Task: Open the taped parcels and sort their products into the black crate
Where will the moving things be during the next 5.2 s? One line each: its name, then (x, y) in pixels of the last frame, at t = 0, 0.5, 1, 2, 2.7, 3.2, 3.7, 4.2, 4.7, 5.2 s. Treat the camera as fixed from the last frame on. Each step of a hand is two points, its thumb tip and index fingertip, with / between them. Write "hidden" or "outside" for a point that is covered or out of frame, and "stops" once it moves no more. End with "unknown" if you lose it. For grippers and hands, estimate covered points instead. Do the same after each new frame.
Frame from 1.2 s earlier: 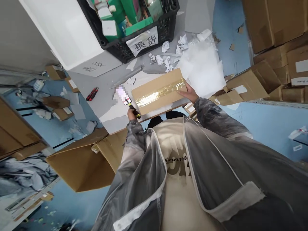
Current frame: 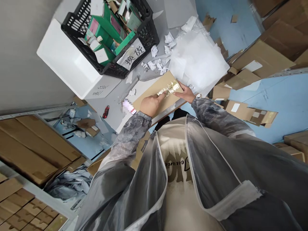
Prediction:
taped brown cardboard parcel: (160, 94) (157, 99) (157, 98) (151, 102) (155, 100) (154, 100) (158, 103) (163, 105) (155, 107) (158, 107)
black and yellow utility knife: (160, 96) (153, 103) (141, 115) hidden (142, 122) (144, 128) (128, 133) (133, 125) (142, 126) (146, 126)
left hand: (160, 101)/(163, 93) (149, 108)/(155, 101) (137, 119)/(144, 111) unknown
right hand: (172, 94)/(173, 78) (170, 96)/(171, 84) (171, 95)/(173, 84) (142, 116)/(136, 96) (145, 106)/(141, 94) (143, 103)/(139, 93) (149, 99)/(144, 80) (165, 96)/(179, 92) (149, 115)/(144, 99) (149, 113)/(144, 96)

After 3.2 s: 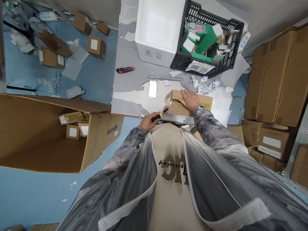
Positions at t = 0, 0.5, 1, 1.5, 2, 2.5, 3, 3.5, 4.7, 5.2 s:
taped brown cardboard parcel: (187, 105) (186, 109) (187, 113) (187, 110) (186, 111) (186, 112) (183, 113) (181, 112) (181, 110) (183, 109)
black and yellow utility knife: (159, 116) (144, 109) (156, 107) (159, 113) (161, 116) (164, 116) (164, 117) (163, 118) (167, 119) (163, 117)
left hand: (159, 119)/(159, 114) (147, 113)/(146, 106) (157, 110)/(156, 104) (159, 116)/(159, 110) (160, 120)/(161, 113) (164, 120)/(163, 113) (164, 122)/(162, 115) (163, 122)/(162, 116) (167, 124)/(167, 114) (165, 120)/(164, 111)
right hand: (178, 99)/(180, 90) (185, 101)/(194, 87) (202, 110)/(205, 115) (176, 111)/(180, 97) (175, 109)/(181, 96) (176, 111)/(181, 97) (186, 119)/(178, 100) (181, 112)/(180, 95) (189, 115)/(182, 96) (185, 112)/(183, 95)

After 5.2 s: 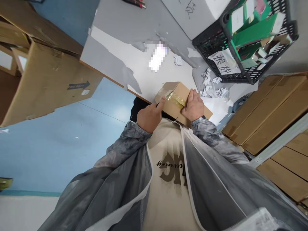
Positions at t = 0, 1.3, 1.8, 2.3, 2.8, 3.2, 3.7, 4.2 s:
taped brown cardboard parcel: (182, 103) (185, 111) (188, 109) (192, 110) (196, 100) (192, 103) stops
black and yellow utility knife: (158, 104) (151, 105) (151, 103) (150, 101) (149, 98) (146, 88) (182, 82) (172, 72)
left hand: (160, 109)/(162, 98) (153, 112)/(156, 105) (155, 109)/(157, 101) unknown
right hand: (183, 107)/(190, 89) (191, 102)/(188, 98) (170, 110)/(173, 111) (168, 110)/(173, 94) (169, 101)/(173, 97) (183, 112)/(177, 113) (186, 108)/(187, 106) (191, 110)/(196, 103)

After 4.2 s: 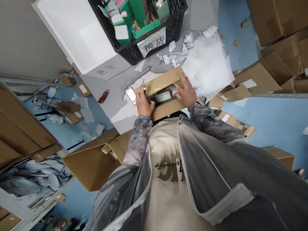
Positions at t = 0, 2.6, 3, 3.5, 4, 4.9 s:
black and yellow utility knife: (144, 89) (127, 113) stops
green product box: (164, 96) (169, 94) (157, 93) (158, 96) (162, 102) (158, 113)
left hand: (151, 101)/(143, 85) (170, 91)/(166, 94) (167, 104)/(145, 87) (166, 128)/(155, 110) (138, 123)/(140, 114) (140, 126)/(137, 118)
right hand: (177, 93)/(174, 83) (171, 100)/(169, 91) (167, 104)/(164, 82) (163, 110)/(163, 87) (163, 112)/(167, 85) (169, 110)/(166, 96)

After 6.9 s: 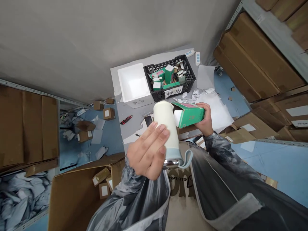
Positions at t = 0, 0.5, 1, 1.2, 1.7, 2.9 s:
green product box: (189, 116) (187, 117) (189, 121) (189, 121) (178, 128) (171, 128)
cream thermos with blue lid: (167, 133) (166, 139) (148, 148) (143, 143) (149, 140) (164, 123)
left hand: (164, 150)/(160, 140) (165, 160)/(165, 164) (138, 171)/(129, 139) (125, 160)/(125, 132) (146, 155)/(139, 128) (161, 149)/(147, 117)
right hand: (190, 118)/(197, 107) (188, 120)/(196, 109) (193, 121)/(201, 110) (190, 124)/(200, 112) (185, 129)/(186, 119) (170, 133)/(179, 121)

